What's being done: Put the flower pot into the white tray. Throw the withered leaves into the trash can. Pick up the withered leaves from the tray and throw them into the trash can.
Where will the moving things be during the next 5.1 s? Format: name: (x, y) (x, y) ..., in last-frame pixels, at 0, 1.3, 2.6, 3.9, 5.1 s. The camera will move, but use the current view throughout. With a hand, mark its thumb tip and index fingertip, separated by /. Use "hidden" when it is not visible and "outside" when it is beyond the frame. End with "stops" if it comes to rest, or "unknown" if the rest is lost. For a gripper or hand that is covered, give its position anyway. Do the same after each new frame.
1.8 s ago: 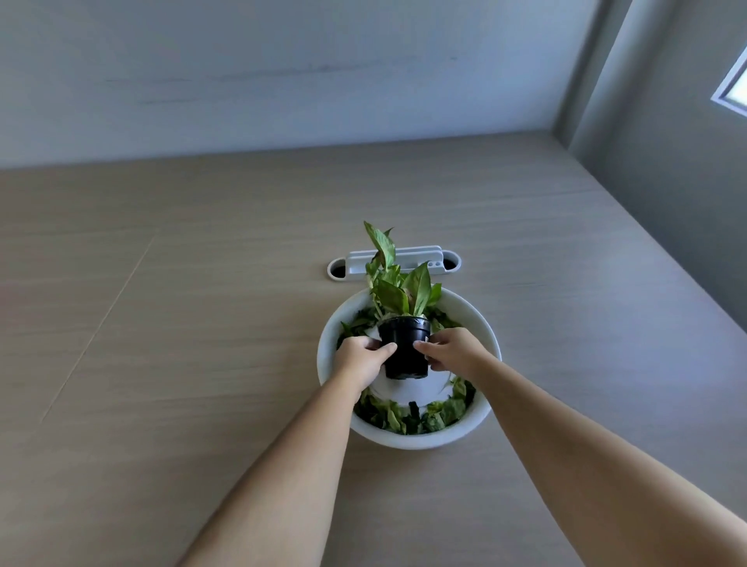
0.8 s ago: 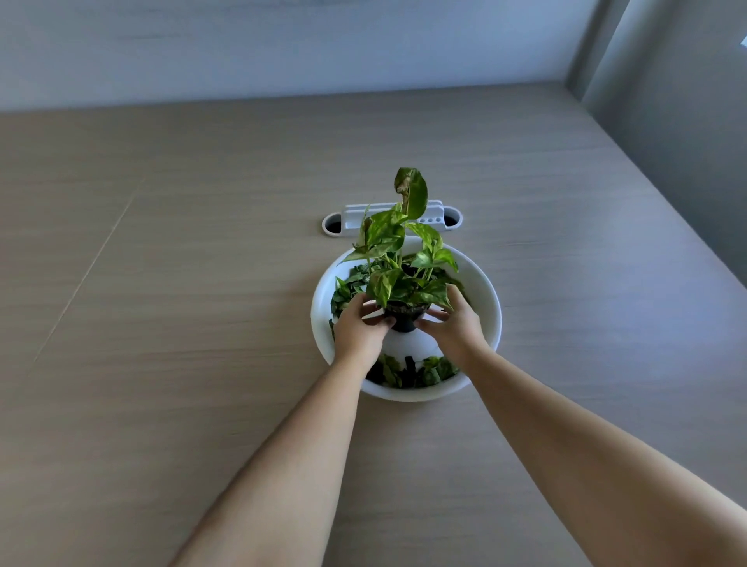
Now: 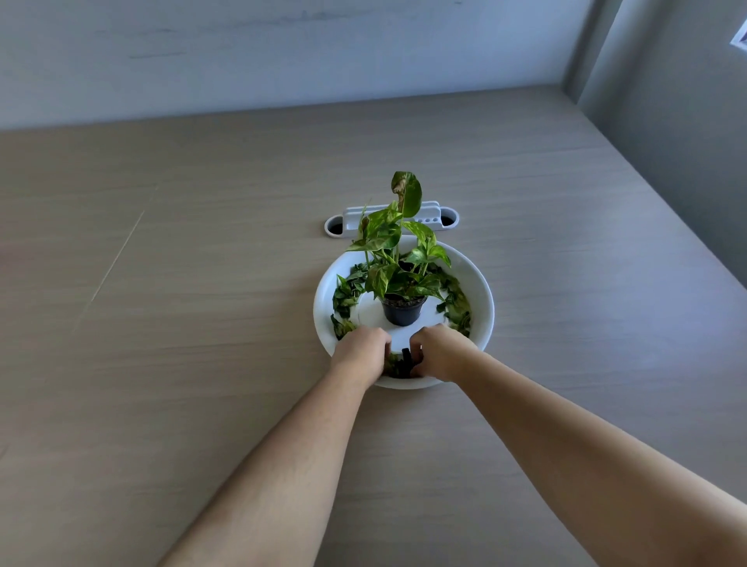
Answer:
bunch of leaf scraps: (383, 362) outside outside hidden hidden
bunch of leaf scraps: (416, 362) outside outside hidden hidden
bunch of leaf scraps: hidden hidden hidden (377, 358) (457, 372)
bunch of leaf scraps: hidden hidden hidden (429, 354) (510, 362)
left hand: (366, 357)/(383, 358) (740, 462)/outside outside (379, 367)/(372, 340) (448, 364)/(460, 367)
right hand: (418, 369)/(420, 363) outside outside (431, 353)/(425, 342) (521, 366)/(512, 367)

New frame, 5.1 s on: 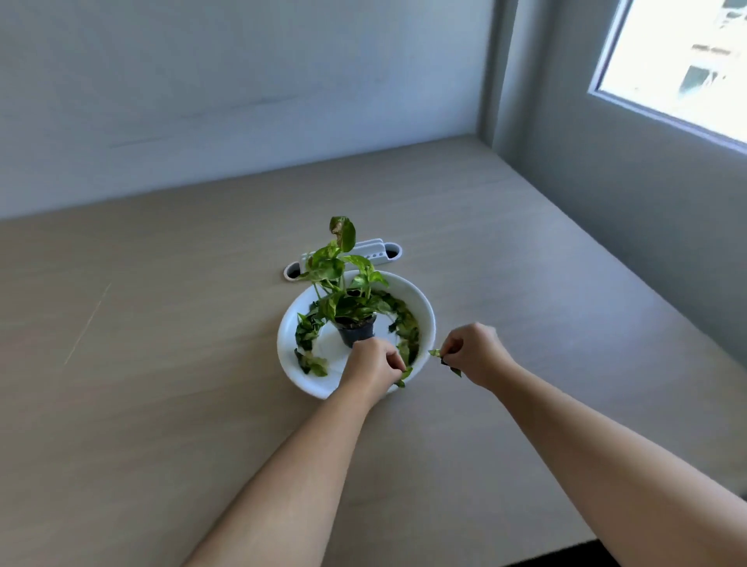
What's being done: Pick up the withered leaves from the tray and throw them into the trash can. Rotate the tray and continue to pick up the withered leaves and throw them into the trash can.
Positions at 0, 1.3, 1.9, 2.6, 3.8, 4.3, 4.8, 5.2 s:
bunch of leaf scraps: (403, 376) outside hidden hidden hidden hidden hidden hidden
bunch of leaf scraps: (445, 360) outside hidden hidden hidden hidden hidden hidden
bunch of leaf scraps: hidden hidden hidden hidden hidden (345, 387) (350, 388) (342, 368)
bunch of leaf scraps: hidden hidden hidden hidden hidden (380, 380) (382, 385) (386, 358)
left hand: (394, 371)/(404, 372) outside outside (399, 395)/(389, 375) (339, 402)/(338, 387) (352, 408)/(341, 399) (333, 388)/(346, 384) (330, 364)/(339, 364)
right hand: (455, 361)/(446, 364) outside outside (485, 375)/(476, 372) (404, 385)/(386, 383) (412, 384)/(389, 388) (389, 378)/(385, 378) (397, 350)/(389, 353)

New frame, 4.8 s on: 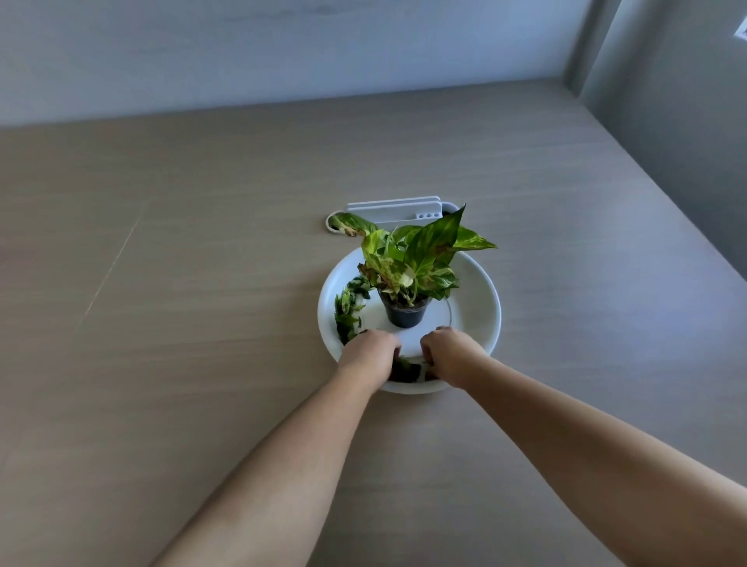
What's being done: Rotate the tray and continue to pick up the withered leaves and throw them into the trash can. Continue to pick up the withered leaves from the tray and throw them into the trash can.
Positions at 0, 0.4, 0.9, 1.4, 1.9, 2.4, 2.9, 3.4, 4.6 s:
bunch of leaf scraps: (393, 365) (388, 343) (494, 365) outside outside outside hidden hidden hidden
bunch of leaf scraps: (428, 367) (439, 341) (556, 365) outside outside hidden hidden hidden hidden
bunch of leaf scraps: hidden hidden hidden hidden hidden hidden hidden (379, 379) (367, 342)
left hand: (375, 362)/(389, 360) (375, 336)/(385, 338) (481, 360)/(491, 360) outside outside outside outside (464, 412)/(463, 404) (361, 343)/(365, 344)
right hand: (437, 361)/(432, 359) (453, 333)/(443, 334) (573, 367)/(563, 368) outside outside outside outside (571, 407)/(555, 403) (424, 350)/(415, 351)

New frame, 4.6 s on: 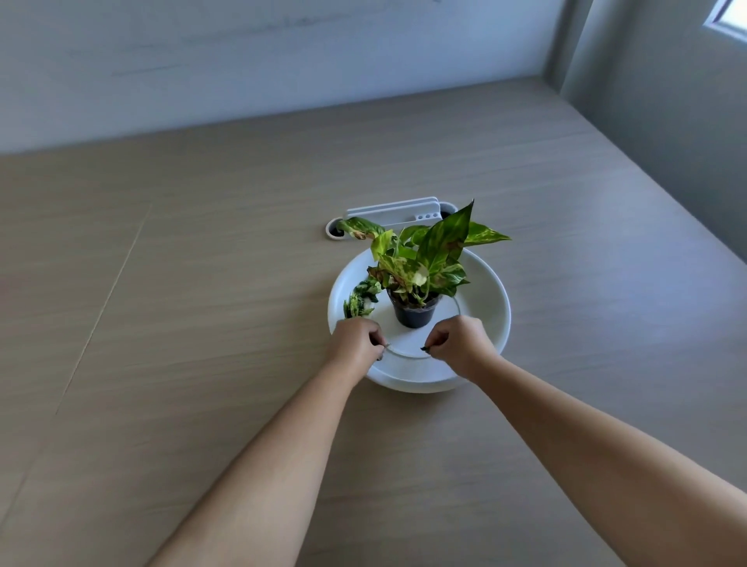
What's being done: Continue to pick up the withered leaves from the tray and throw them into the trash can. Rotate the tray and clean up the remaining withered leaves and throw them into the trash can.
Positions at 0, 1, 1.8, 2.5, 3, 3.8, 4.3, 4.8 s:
green plant in black pot: (413, 302) (413, 302) (413, 302) (413, 302) (413, 302) (413, 302) (419, 309) (428, 311)
round white tray: (418, 317) (418, 317) (418, 317) (418, 317) (418, 317) (420, 319) (425, 327) (434, 327)
bunch of leaf scraps: (383, 345) outside outside hidden hidden hidden hidden hidden
bunch of leaf scraps: (427, 348) outside outside hidden hidden hidden hidden hidden
left hand: (375, 346)/(379, 347) outside outside outside (616, 403)/(604, 392) (398, 392)/(393, 376) (368, 384)/(367, 360) (381, 388)/(376, 367)
right hand: (438, 349)/(430, 351) outside outside outside outside/(735, 417) (488, 372)/(465, 369) (468, 398)/(451, 385) (472, 402)/(454, 384)

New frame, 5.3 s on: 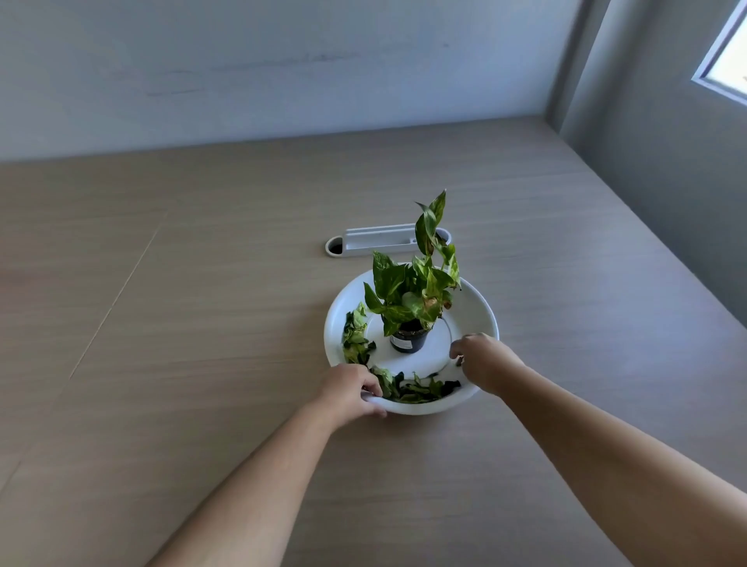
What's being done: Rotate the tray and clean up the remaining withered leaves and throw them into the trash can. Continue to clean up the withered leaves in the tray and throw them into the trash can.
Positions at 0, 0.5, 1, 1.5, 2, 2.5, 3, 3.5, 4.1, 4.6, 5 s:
bunch of leaf scraps: (389, 383) (389, 383) (402, 387) (396, 372) (591, 409) outside outside outside hidden hidden hidden
bunch of leaf scraps: (444, 387) (444, 387) (428, 387) (443, 370) (657, 414) outside outside hidden hidden hidden hidden
left hand: (388, 413)/(380, 396) (407, 390)/(395, 369) (389, 384)/(400, 381) (389, 375)/(391, 372) (570, 405)/(580, 403) outside outside outside outside (391, 402)/(388, 389) (380, 385)/(373, 353)
right hand: (477, 358)/(451, 354) (457, 367)/(442, 373) (442, 384)/(430, 383) (456, 362)/(442, 369) (687, 418)/(662, 417) outside outside outside outside (484, 395)/(467, 389) (405, 397)/(412, 369)

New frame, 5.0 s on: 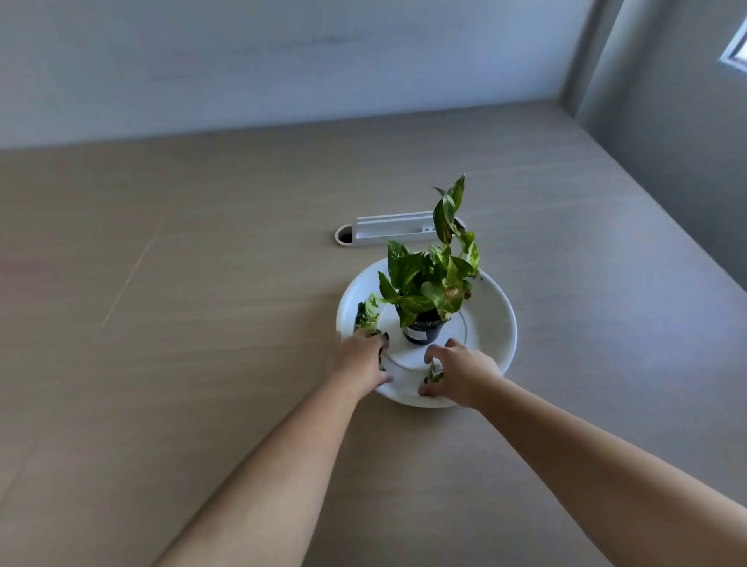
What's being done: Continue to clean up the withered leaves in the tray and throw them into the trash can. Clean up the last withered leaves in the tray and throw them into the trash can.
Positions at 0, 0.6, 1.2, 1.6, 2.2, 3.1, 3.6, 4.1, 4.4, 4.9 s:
bunch of leaf scraps: (378, 348) (385, 363) (382, 355) (552, 408) outside hidden hidden hidden hidden hidden
bunch of leaf scraps: (433, 374) (448, 381) (463, 358) (626, 400) outside outside hidden hidden hidden hidden
left hand: (393, 377)/(386, 344) (383, 368)/(385, 367) (386, 359)/(387, 360) (560, 408)/(560, 407) outside outside outside (416, 385)/(417, 387) (381, 358)/(380, 349) (389, 339)/(385, 340)
right hand: (420, 389)/(427, 360) (457, 376)/(446, 381) (470, 358)/(463, 356) (649, 411)/(642, 408) outside outside outside (528, 392)/(515, 391) (435, 382)/(436, 381) (430, 380)/(430, 384)

